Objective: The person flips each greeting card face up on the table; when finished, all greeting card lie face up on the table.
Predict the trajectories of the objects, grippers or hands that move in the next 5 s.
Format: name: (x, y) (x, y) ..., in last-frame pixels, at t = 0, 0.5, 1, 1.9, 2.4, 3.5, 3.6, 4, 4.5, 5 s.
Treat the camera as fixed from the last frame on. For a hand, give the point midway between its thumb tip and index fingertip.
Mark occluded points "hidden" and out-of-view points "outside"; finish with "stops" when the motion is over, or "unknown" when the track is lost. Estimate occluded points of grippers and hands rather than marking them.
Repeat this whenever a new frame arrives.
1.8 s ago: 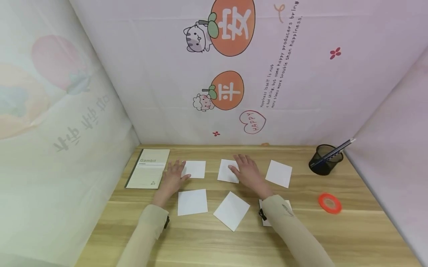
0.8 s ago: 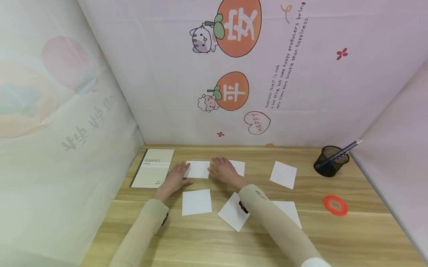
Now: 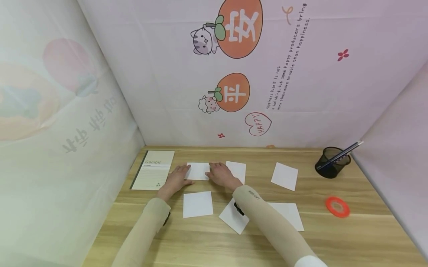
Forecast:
white greeting card with colorful cake picture: (198, 171) (199, 172) (199, 169) (197, 167) (200, 166) (198, 164) stops
left hand: (197, 173) (198, 173) (197, 174) (196, 173) (196, 168) (190, 156) (189, 155) (190, 159) (190, 161) (194, 165)

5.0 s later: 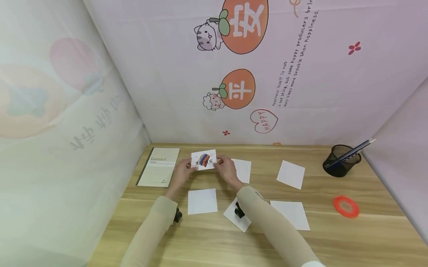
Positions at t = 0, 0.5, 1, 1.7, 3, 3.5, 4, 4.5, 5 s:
left hand: (198, 163) (197, 169) (198, 165) (197, 165) (241, 177) stops
right hand: (219, 161) (218, 166) (217, 172) (220, 167) (250, 162) (249, 163) (249, 162) (252, 162) (256, 163)

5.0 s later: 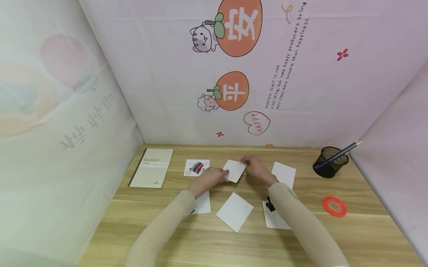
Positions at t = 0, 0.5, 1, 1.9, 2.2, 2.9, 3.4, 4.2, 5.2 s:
peach greeting card with Chinese characters: (234, 171) (235, 165) (235, 163) (235, 163) (234, 165) (231, 160) (234, 163) (236, 176) (238, 163)
left hand: (233, 177) (229, 170) (226, 165) (228, 163) (226, 165) (227, 166) (227, 163) (231, 169) (233, 169)
right hand: (249, 164) (249, 162) (249, 162) (250, 166) (249, 166) (245, 168) (244, 171) (249, 166) (255, 163)

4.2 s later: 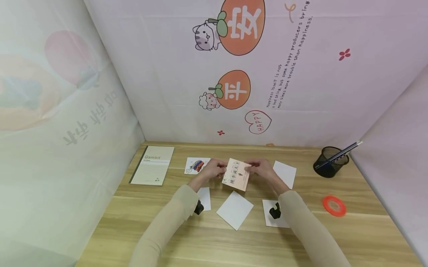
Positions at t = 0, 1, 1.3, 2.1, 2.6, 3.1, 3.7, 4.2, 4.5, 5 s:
peach greeting card with Chinese characters: (237, 174) (239, 162) (239, 163) (237, 165) stops
left hand: (232, 167) (234, 168) (234, 168) (230, 170) (231, 164) (254, 167) (280, 177) (282, 179) stops
right hand: (249, 165) (255, 162) (254, 166) (250, 170) (252, 167) (279, 160) (291, 166) (292, 168) stops

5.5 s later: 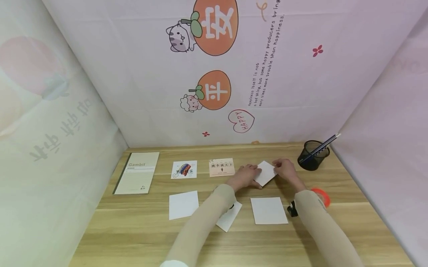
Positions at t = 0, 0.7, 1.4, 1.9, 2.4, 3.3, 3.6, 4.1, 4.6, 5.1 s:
white greeting card with red Happy Birthday lettering: (265, 173) (263, 166) (260, 164) (259, 164) (258, 159) (259, 176) (258, 175) (261, 164) stops
left hand: (266, 180) (258, 174) (253, 163) (251, 163) (249, 162) (255, 172) (256, 168) stops
right hand: (280, 166) (280, 166) (276, 165) (275, 167) (271, 168) (270, 166) (272, 167) (277, 164) (275, 166) (275, 167)

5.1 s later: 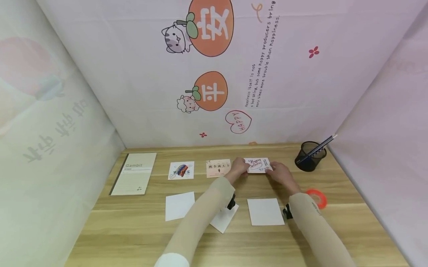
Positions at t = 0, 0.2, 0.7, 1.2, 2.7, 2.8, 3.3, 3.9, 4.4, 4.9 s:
dark brown greeting card with white back: (265, 212) (265, 212) (265, 212) (265, 212) (267, 212) (266, 212) (269, 214) (268, 211) (266, 200) (261, 194)
left hand: (252, 168) (251, 168) (250, 169) (255, 184) (263, 219) (263, 219) (266, 220) (264, 220) (258, 207) (254, 193)
right hand: (272, 168) (273, 168) (274, 170) (277, 170) (277, 199) (278, 199) (282, 202) (281, 200) (283, 194) (280, 195)

